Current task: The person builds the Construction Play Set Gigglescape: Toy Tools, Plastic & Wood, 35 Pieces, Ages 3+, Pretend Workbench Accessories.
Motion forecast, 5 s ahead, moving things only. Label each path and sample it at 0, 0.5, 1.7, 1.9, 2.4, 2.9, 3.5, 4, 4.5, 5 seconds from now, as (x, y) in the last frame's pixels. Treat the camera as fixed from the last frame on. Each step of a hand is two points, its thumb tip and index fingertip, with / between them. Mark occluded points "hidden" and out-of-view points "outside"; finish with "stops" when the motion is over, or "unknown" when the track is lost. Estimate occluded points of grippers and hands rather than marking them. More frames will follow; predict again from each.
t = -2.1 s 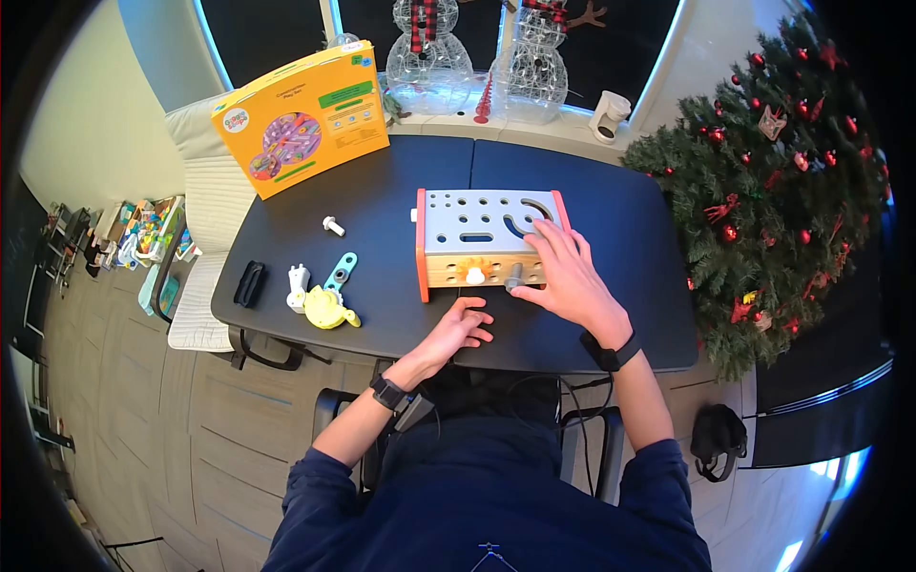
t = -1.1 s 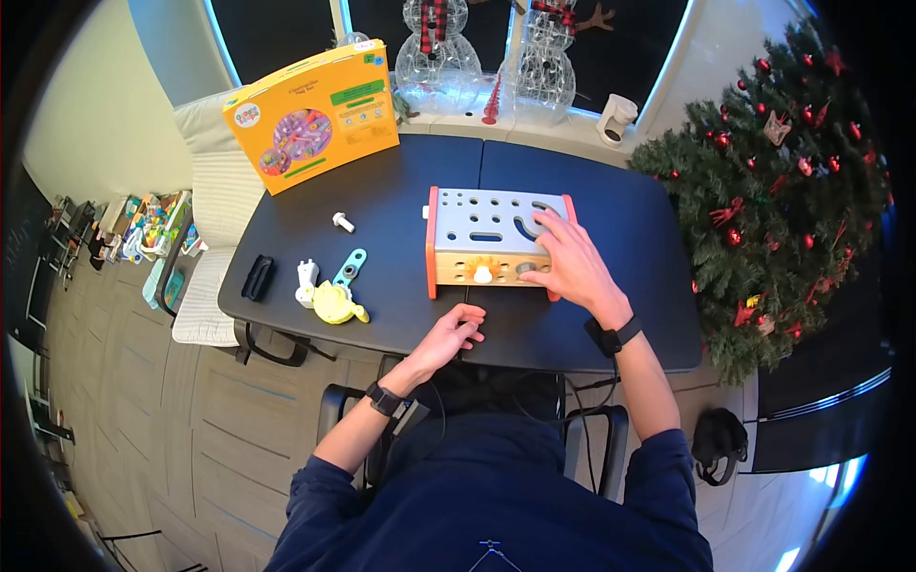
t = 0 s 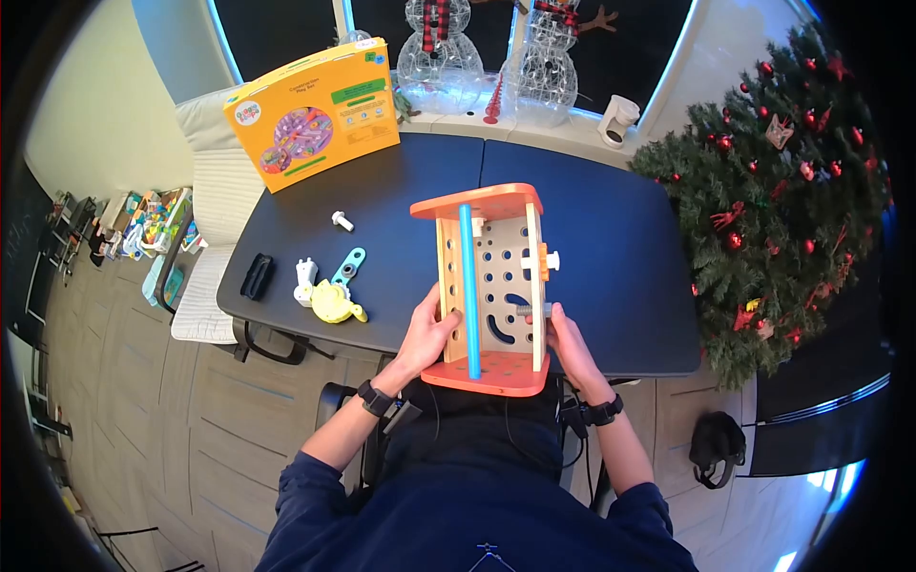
gray toy bolt: (534, 310) (529, 316) (517, 323) stops
gray toy nut: (348, 270) (348, 270) (388, 259) (394, 257) hidden hidden (504, 322) stops
left hand: (459, 313)/(460, 278) (456, 314)/(456, 272) (354, 269)/(346, 260) (394, 268)/(387, 254) (478, 322)/(486, 308) (499, 332)/(490, 315) stops
right hand: (555, 304)/(529, 311) (539, 315)/(534, 312) (531, 326)/(520, 310) (537, 322)/(522, 314) (536, 322)/(529, 319) (530, 331)/(526, 323) (531, 330)/(528, 323) (532, 329)/(528, 325) (532, 327)/(528, 327) (532, 325)/(526, 333)

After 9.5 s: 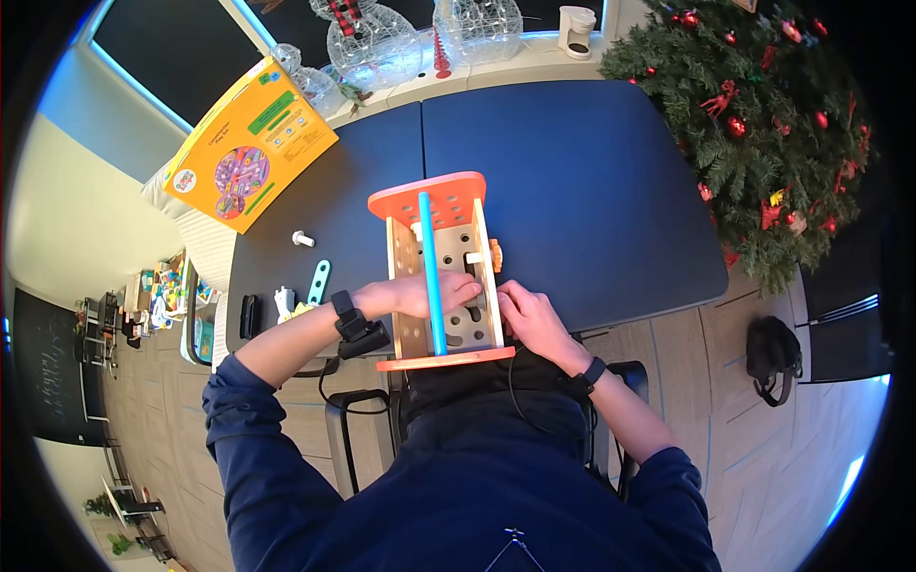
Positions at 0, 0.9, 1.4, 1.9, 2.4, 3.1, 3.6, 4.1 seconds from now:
wooden toy toolbox with red ends: (437, 272) (437, 271) (437, 271) (438, 273) (439, 272) (442, 264) (422, 217) (432, 234)
gray toy bolt: hidden hidden hidden hidden (477, 301) (481, 292) (476, 225) hidden
left hand: (476, 298)/(468, 293) (482, 297)/(476, 299) (483, 304)/(473, 303) (484, 305)/(471, 300) (412, 254)/(412, 247) (459, 279)/(454, 242) (427, 268)/(421, 236) (455, 282)/(467, 266)
right hand: (498, 296)/(500, 303) (498, 296)/(499, 303) (499, 296)/(500, 303) (500, 295)/(500, 302) (501, 285)/(501, 302) (502, 293)/(497, 259) (475, 270)/(454, 190) (473, 281)/(431, 253)

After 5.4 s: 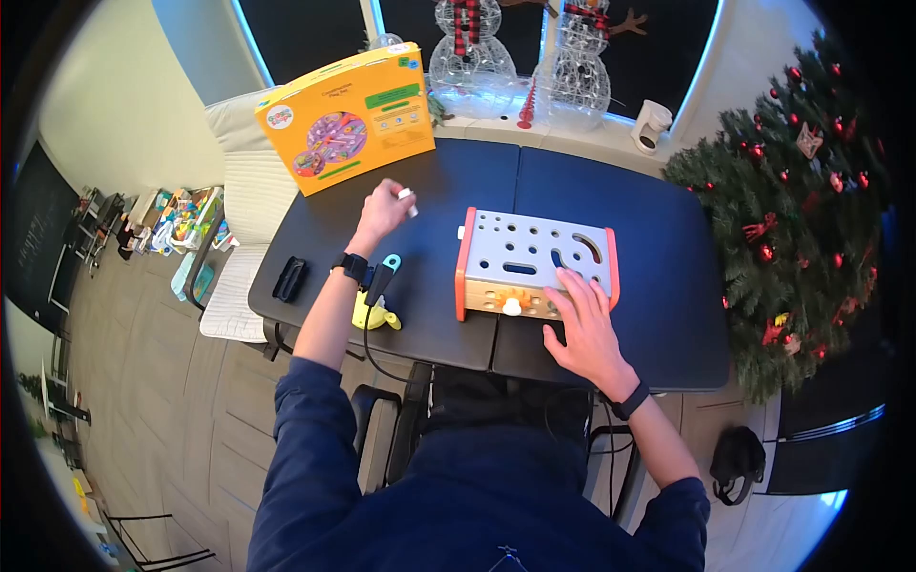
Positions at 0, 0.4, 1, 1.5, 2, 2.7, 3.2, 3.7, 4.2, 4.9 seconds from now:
white toy bolt: (408, 200) (553, 221) (605, 264) (603, 265) stops
left hand: (412, 199)/(400, 196) (563, 225)/(541, 205) (605, 276)/(613, 242) (607, 281)/(621, 238) (601, 286)/(615, 226) (601, 287)/(619, 216) (600, 285)/(617, 211) (594, 289)/(617, 219) (598, 288)/(613, 227) (603, 290)/(602, 220)
right hand: (549, 328)/(549, 288) (616, 275)/(608, 259) (624, 269)/(610, 255) (605, 268)/(608, 254) (608, 272)/(605, 262) (603, 270)/(607, 262) (605, 274)/(605, 265) (606, 279)/(605, 269) (609, 270)/(610, 261) (603, 276)/(606, 265)

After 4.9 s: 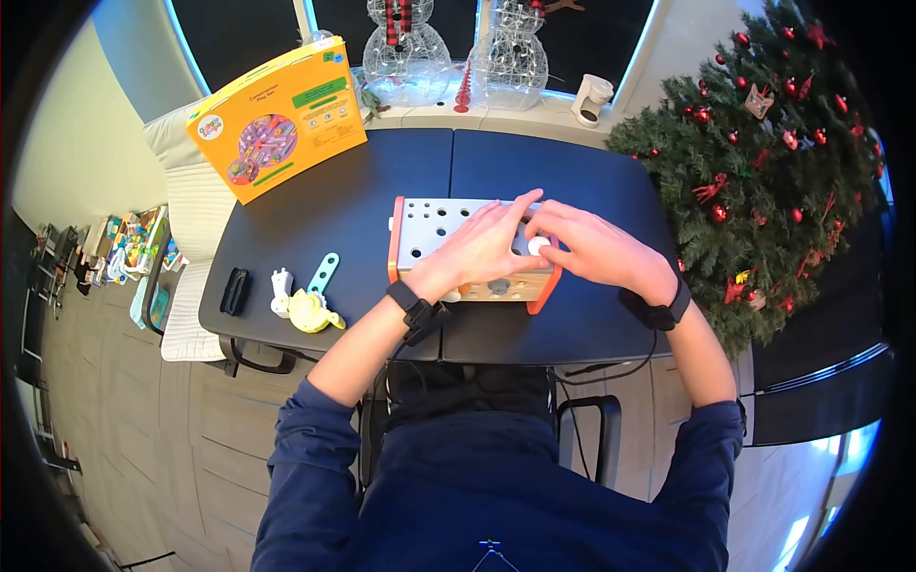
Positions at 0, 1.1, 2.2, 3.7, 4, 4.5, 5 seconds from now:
left hand: (543, 265)/(536, 193) (543, 266)/(540, 191) (536, 263)/(544, 206) (521, 258)/(543, 189) (516, 255)/(540, 192) (513, 257)/(541, 189) (504, 247)/(534, 186)

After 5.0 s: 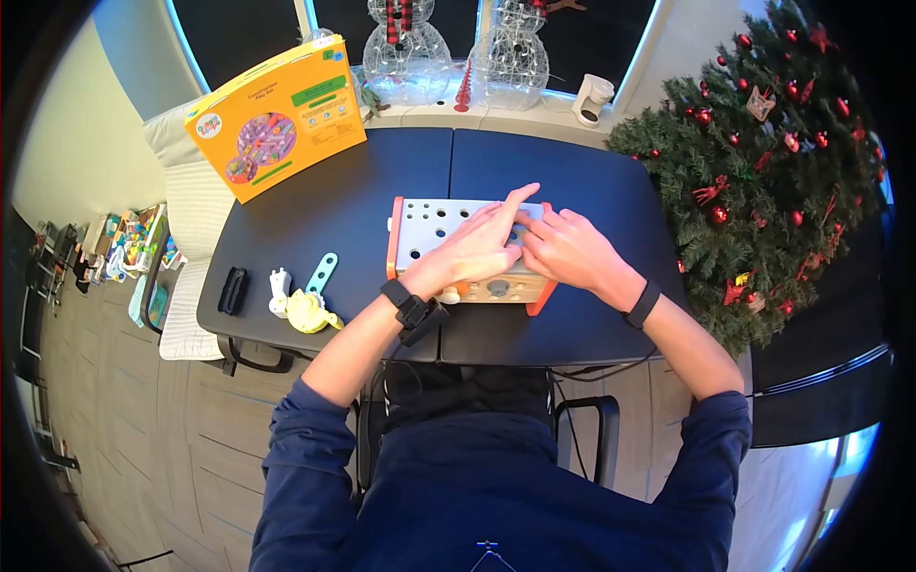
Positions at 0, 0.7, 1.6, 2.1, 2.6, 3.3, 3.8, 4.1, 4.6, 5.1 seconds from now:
teal strip with holes: (321, 275) (321, 275) (334, 262) (417, 252) stops
yellow toy power tool: (309, 312) (309, 312) (309, 312) (309, 312) (309, 312) (309, 312) (326, 297) (296, 210) (390, 183) (424, 190)
left hand: (504, 248)/(534, 187) (507, 239)/(529, 188) (331, 277)/(319, 256) (398, 264)/(413, 239) (403, 270)/(424, 245) (316, 269)/(340, 234) (301, 307)/(310, 278) (310, 239)/(295, 206) (374, 200)/(393, 169) (396, 193)/(431, 183)
right hand: (530, 248)/(542, 241) (534, 248)/(545, 251) (522, 241)/(540, 247) (522, 243)/(542, 248) (523, 242)/(541, 248) (524, 242)/(542, 246) (524, 242)/(542, 247) (519, 246)/(543, 251) (505, 204)/(530, 207) (429, 129)/(437, 128)

